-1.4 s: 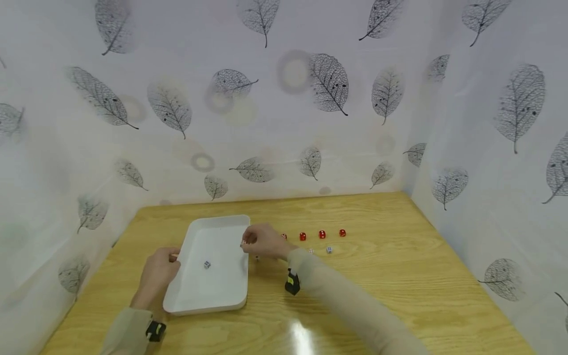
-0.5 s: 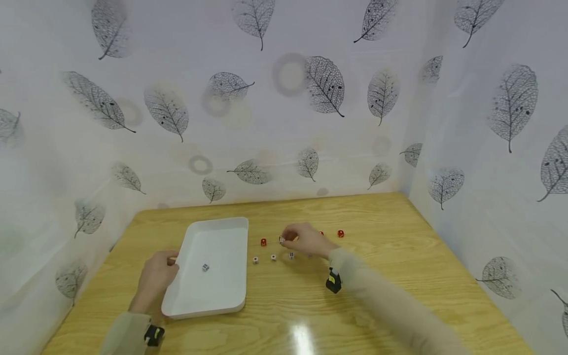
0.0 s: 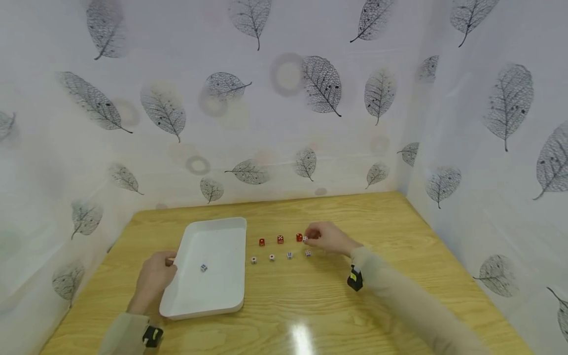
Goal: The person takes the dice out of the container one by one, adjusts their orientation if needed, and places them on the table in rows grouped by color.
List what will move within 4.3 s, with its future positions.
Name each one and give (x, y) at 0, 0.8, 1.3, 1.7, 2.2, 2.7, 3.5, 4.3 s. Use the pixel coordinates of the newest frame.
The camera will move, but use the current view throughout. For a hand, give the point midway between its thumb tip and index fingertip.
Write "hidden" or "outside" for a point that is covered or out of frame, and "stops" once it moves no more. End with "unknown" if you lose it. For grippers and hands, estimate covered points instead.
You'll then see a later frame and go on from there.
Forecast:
small white die: (305, 240) (336, 240) (337, 244) (339, 247) stops
right hand: (304, 242) (335, 243) (337, 247) (338, 251) (338, 251) (338, 251) (326, 238) (294, 237)

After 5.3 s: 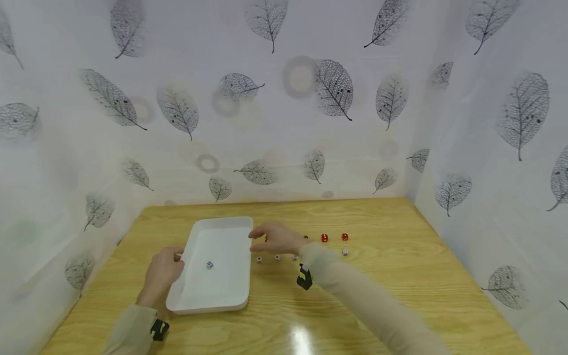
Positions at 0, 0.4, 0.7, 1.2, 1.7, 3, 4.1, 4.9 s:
small white die: (209, 265) (209, 265) (209, 265) (209, 265) hidden hidden (249, 244) (285, 242)
right hand: (249, 244) (234, 249) (222, 248) (211, 257) (207, 266) (211, 260) (247, 248) (283, 247)

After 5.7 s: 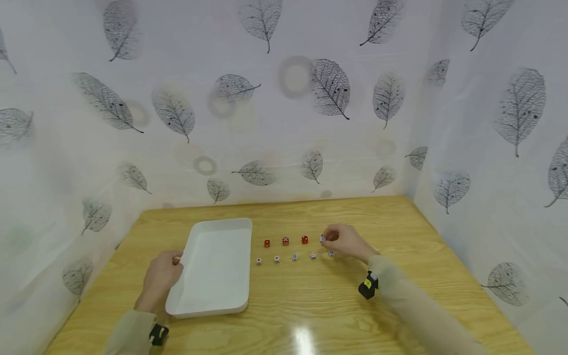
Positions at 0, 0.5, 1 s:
small white die: (323, 239) (339, 240) (354, 243)
right hand: (321, 243) (338, 243) (353, 246)

